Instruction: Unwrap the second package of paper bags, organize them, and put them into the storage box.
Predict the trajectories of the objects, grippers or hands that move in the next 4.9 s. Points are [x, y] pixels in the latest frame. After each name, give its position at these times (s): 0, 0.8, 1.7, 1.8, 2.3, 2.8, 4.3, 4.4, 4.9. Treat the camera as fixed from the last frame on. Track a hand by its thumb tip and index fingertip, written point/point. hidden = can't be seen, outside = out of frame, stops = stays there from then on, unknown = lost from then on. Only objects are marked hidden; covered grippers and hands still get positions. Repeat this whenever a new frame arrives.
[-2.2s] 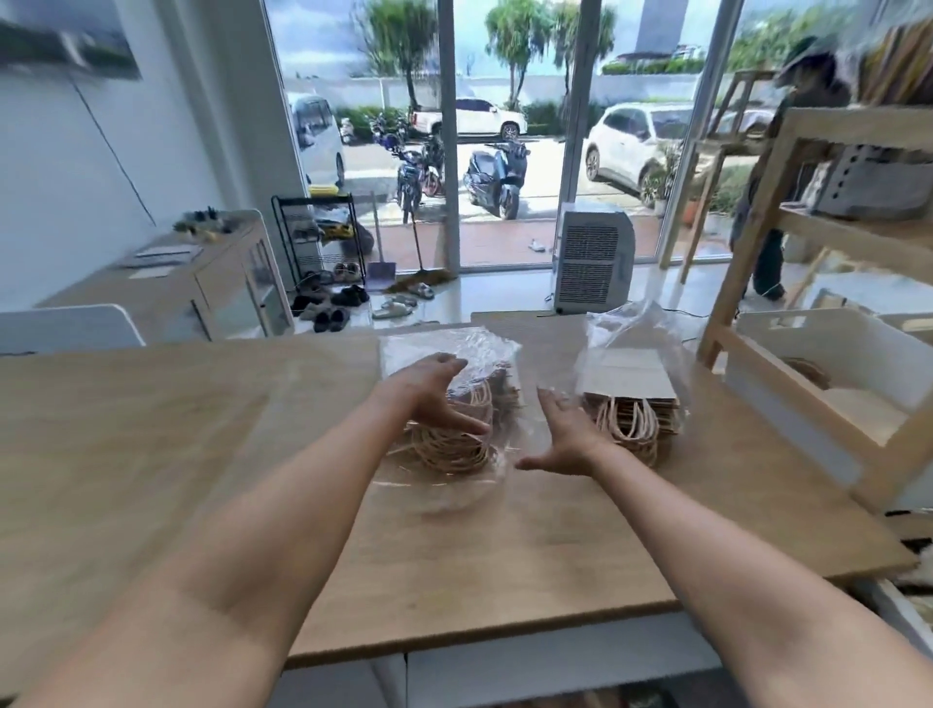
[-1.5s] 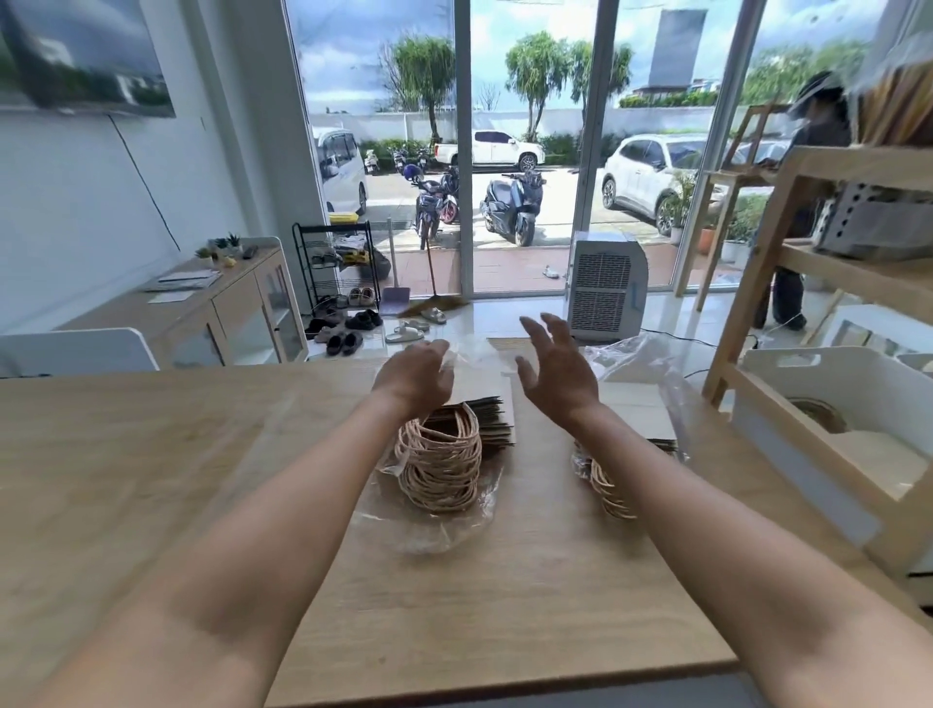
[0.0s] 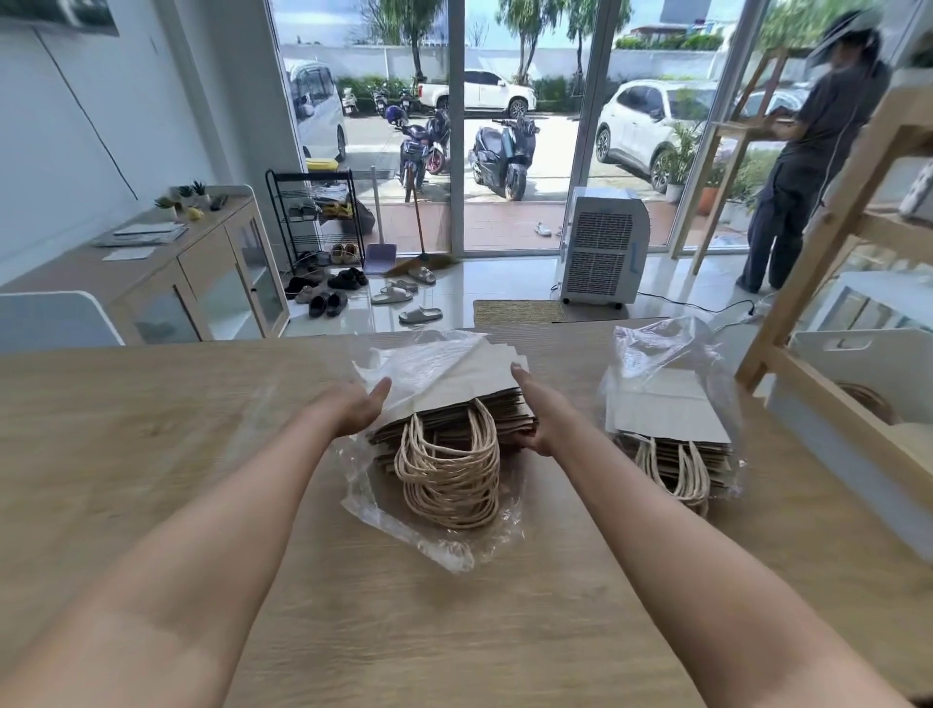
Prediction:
stack of brown paper bags: [449, 401] [441, 402] [518, 377] [537, 380] [743, 489] [759, 564] [758, 612] [757, 609] [748, 596]
large plastic package of paper bags: [434, 453] [433, 460] [434, 475] [428, 470] [583, 629] stops
left hand: [387, 381]/[354, 383] [401, 402]/[364, 394] [380, 382]/[337, 369] [393, 373]/[345, 340] [664, 463]/[675, 276] [680, 536]/[677, 415] [698, 578]/[674, 473] stops
right hand: [504, 356]/[513, 388] [448, 371]/[439, 408] [542, 386]/[565, 399] [572, 390]/[601, 404] [854, 514]/[872, 489] [888, 607]/[840, 520] [910, 574]/[845, 555] [910, 565]/[844, 550] [882, 534]/[887, 554]

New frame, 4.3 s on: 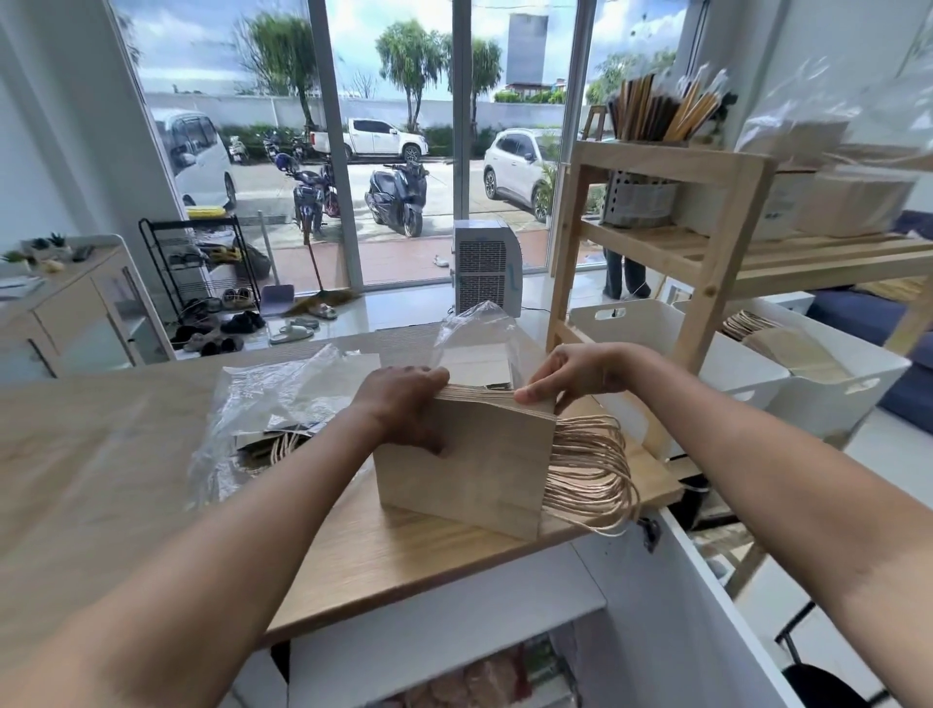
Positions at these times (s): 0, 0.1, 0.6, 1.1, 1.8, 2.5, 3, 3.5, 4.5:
stack of brown paper bags: [478, 458] [477, 457] [475, 452] [478, 455] [479, 451] [467, 400] [475, 378] [468, 419] [741, 487]
left hand: [447, 450]/[435, 390] [447, 452]/[435, 390] [447, 452]/[436, 389] [450, 446]/[437, 390] [452, 446]/[440, 388] [438, 411]/[414, 376] [455, 399]/[428, 385] [445, 455]/[419, 420] [709, 451]/[681, 431]
right hand: [524, 402]/[520, 413] [524, 398]/[520, 410] [528, 392]/[533, 403] [541, 400]/[541, 411] [538, 380]/[535, 408] [577, 437]/[608, 390] [541, 366]/[536, 336] [528, 414]/[518, 384] [834, 483]/[821, 436]

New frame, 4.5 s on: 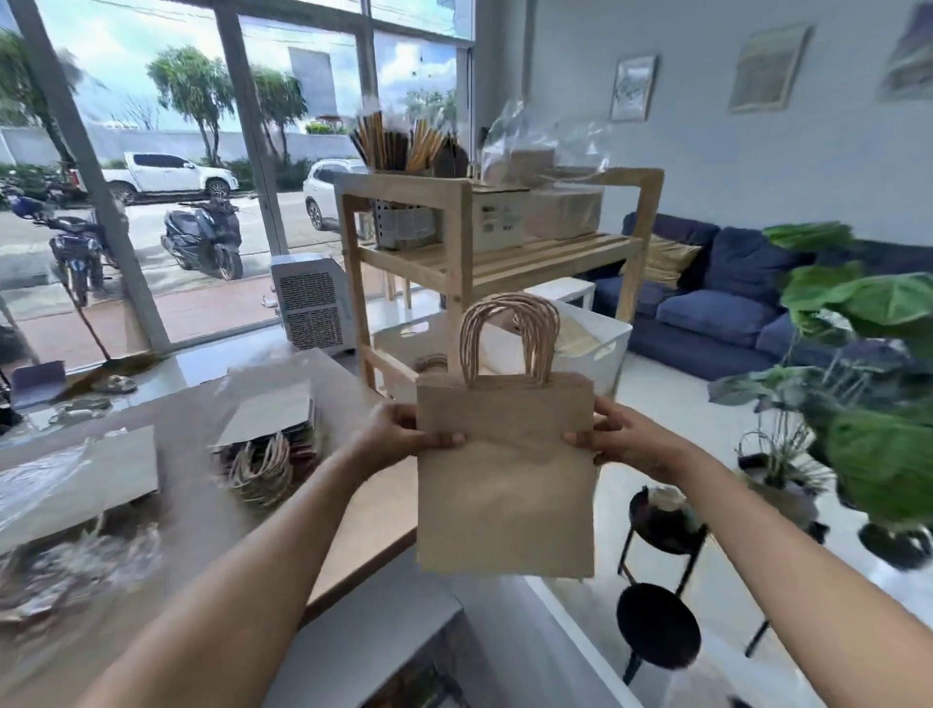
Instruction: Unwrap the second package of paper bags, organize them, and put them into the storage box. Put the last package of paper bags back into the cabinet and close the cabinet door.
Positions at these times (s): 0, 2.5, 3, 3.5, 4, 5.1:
stack of brown paper bags: [506, 464] hidden hidden [473, 361] [459, 365] [459, 365]

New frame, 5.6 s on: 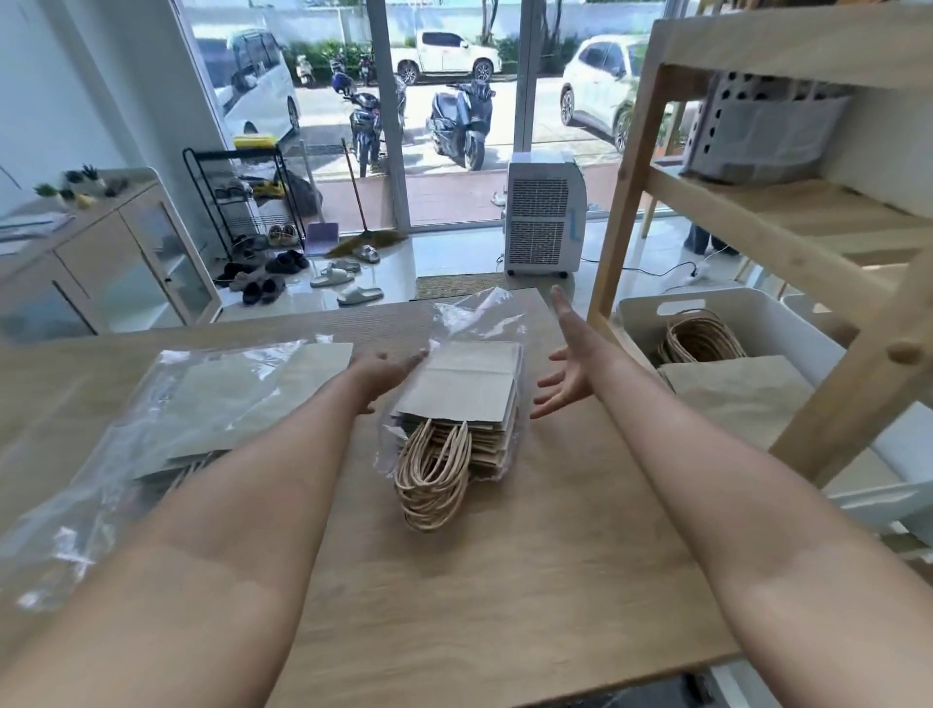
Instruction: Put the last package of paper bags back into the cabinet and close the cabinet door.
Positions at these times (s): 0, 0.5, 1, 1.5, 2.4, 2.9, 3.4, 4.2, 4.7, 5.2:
small plastic package of paper bags: [458, 401] [465, 409] [470, 452] [477, 627] outside outside outside [511, 665] [510, 707] [510, 707]
left hand: [428, 347]/[392, 357] [455, 389]/[396, 390] [445, 428]/[422, 431] [459, 576]/[433, 577] outside outside outside [473, 649]/[473, 641] outside outside
right hand: [538, 283]/[542, 353] [498, 372]/[535, 388] [519, 418]/[530, 420] [592, 628]/[623, 626] outside outside outside [539, 632]/[530, 633] outside outside

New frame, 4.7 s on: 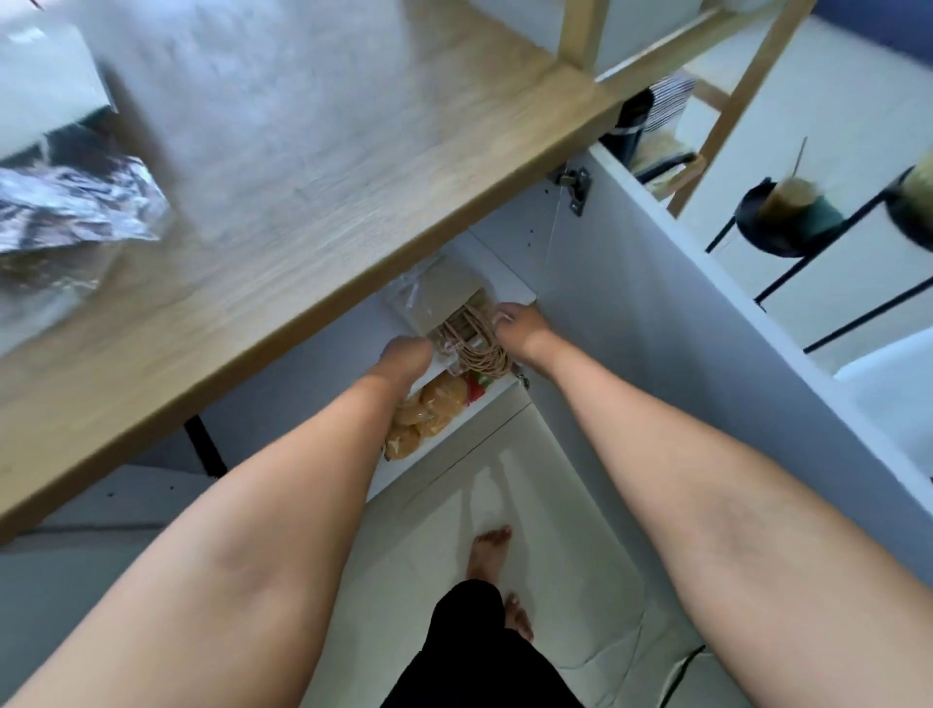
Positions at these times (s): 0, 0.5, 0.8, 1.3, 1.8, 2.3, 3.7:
large plastic package of paper bags: [61, 175] [61, 175] [61, 175] [61, 175] [71, 204] [52, 212] [411, 350]
left hand: [424, 341]/[418, 346] [479, 263]/[481, 272] [233, 128]/[247, 149] outside outside outside [293, 280]/[309, 254]
right hand: [500, 320]/[497, 303] [565, 190]/[555, 187] [438, 96]/[450, 94] [80, 57]/[46, 64] [80, 121]/[97, 121] outside [586, 266]/[586, 266]

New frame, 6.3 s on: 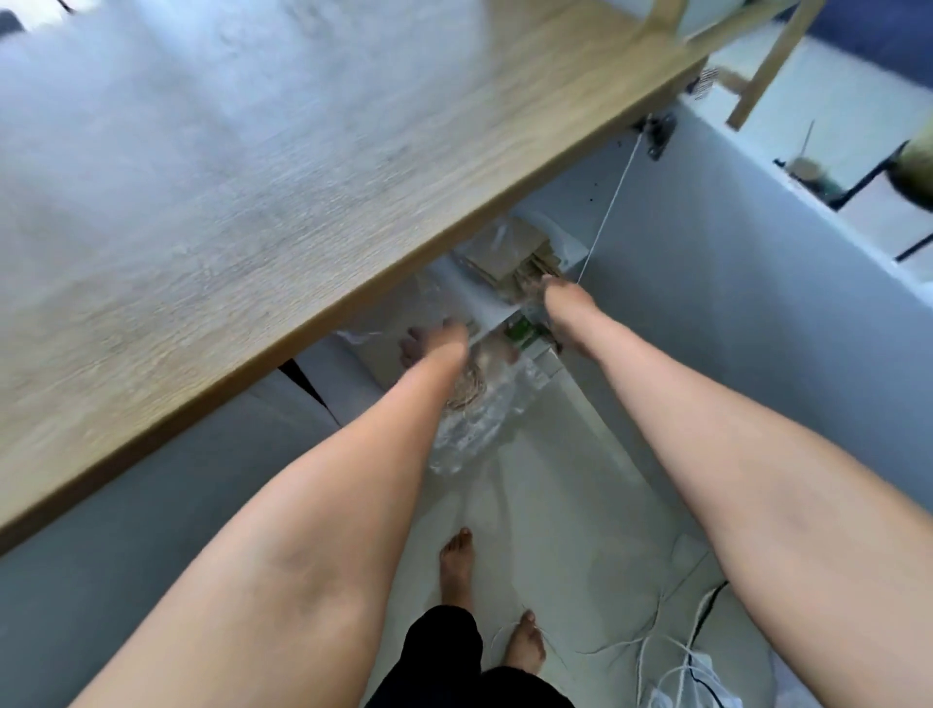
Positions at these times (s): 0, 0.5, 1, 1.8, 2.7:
white cabinet door: [773, 314] [773, 314] [773, 314] [775, 366] [574, 334]
right hand: [548, 280]/[545, 293] [800, 158]/[776, 172] [820, 191]/[877, 159] [793, 201]/[832, 179] [626, 201]/[653, 194]

